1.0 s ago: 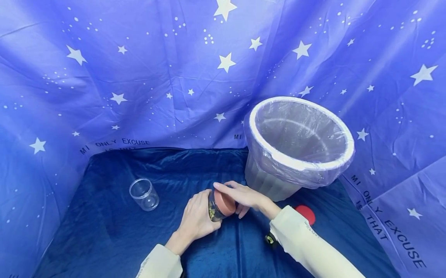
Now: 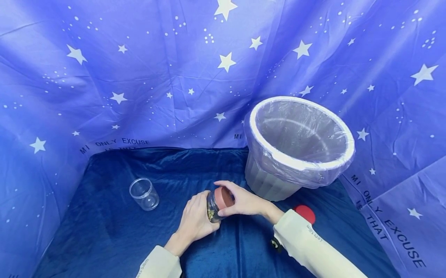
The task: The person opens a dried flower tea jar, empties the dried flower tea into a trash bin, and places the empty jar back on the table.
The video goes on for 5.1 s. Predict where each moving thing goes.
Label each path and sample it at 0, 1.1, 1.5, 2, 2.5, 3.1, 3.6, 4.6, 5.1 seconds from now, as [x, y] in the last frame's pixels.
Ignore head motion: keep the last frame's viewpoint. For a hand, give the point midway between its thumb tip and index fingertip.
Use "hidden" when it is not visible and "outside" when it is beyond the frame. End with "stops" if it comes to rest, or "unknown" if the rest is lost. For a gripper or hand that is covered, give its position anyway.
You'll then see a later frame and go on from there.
salmon-pink jar lid: [224, 200] [223, 200] [228, 197] [236, 199] [248, 209] [261, 211] [265, 215] stops
right hand: [222, 198] [221, 200] [227, 197] [236, 199] [250, 209] [263, 213] [268, 217] stops

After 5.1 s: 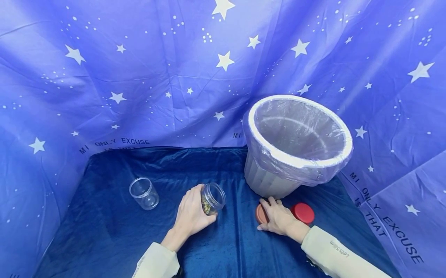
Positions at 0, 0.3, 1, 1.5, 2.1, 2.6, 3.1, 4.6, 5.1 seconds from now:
clear plastic tea jar: [209, 201] [209, 200] [209, 199] [206, 195] [204, 192] [201, 188] [198, 187] [201, 186] [203, 182]
right hand: [266, 215] [265, 216] [268, 210] [281, 208] [308, 199] unknown

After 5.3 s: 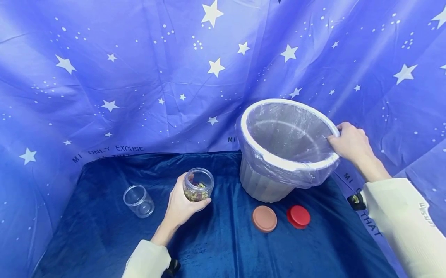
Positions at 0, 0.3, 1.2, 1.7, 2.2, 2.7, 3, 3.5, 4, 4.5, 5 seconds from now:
clear plastic tea jar: [197, 186] [198, 180] [203, 143] [210, 126] [226, 118] [240, 118] [247, 119] [254, 120] [258, 120] [260, 121] [261, 121]
left hand: [206, 186] [205, 180] [209, 144] [217, 127] [233, 117] [247, 116] [252, 115] [260, 112] [263, 115] [272, 113] [276, 111]

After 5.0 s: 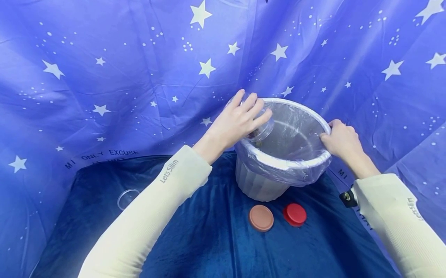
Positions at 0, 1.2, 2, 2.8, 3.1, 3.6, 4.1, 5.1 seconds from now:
clear plastic tea jar: [253, 120] [251, 119] [243, 120] [255, 120] [259, 122] [261, 126] [258, 123] [245, 116]
left hand: [267, 110] [258, 117] [252, 120] [263, 120] [271, 116] [279, 122] [273, 119] [247, 115]

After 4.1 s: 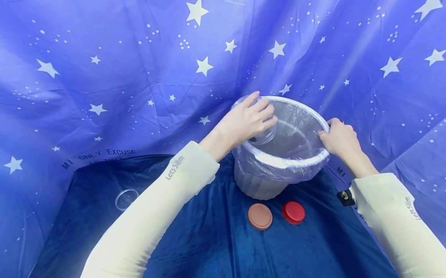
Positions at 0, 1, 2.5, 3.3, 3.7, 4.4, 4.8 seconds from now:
clear plastic tea jar: [256, 122] [242, 115] [249, 115] [258, 119] [259, 120] [263, 134] [262, 134]
left hand: [271, 117] [245, 113] [252, 112] [273, 113] [275, 114] [286, 125] [286, 123]

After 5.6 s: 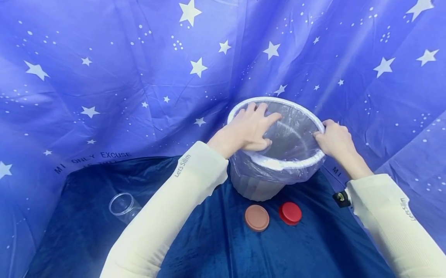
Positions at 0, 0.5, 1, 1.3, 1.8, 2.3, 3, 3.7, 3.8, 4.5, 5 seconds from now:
clear plastic tea jar: [258, 136] [259, 135] [259, 134] [257, 131] [261, 128] [257, 122] [247, 122] [243, 122] [241, 122] [240, 126] [239, 127]
left hand: [282, 128] [288, 120] [286, 119] [274, 110] [260, 99] [251, 94] [241, 95] [242, 99] [241, 100] [242, 119] [236, 126]

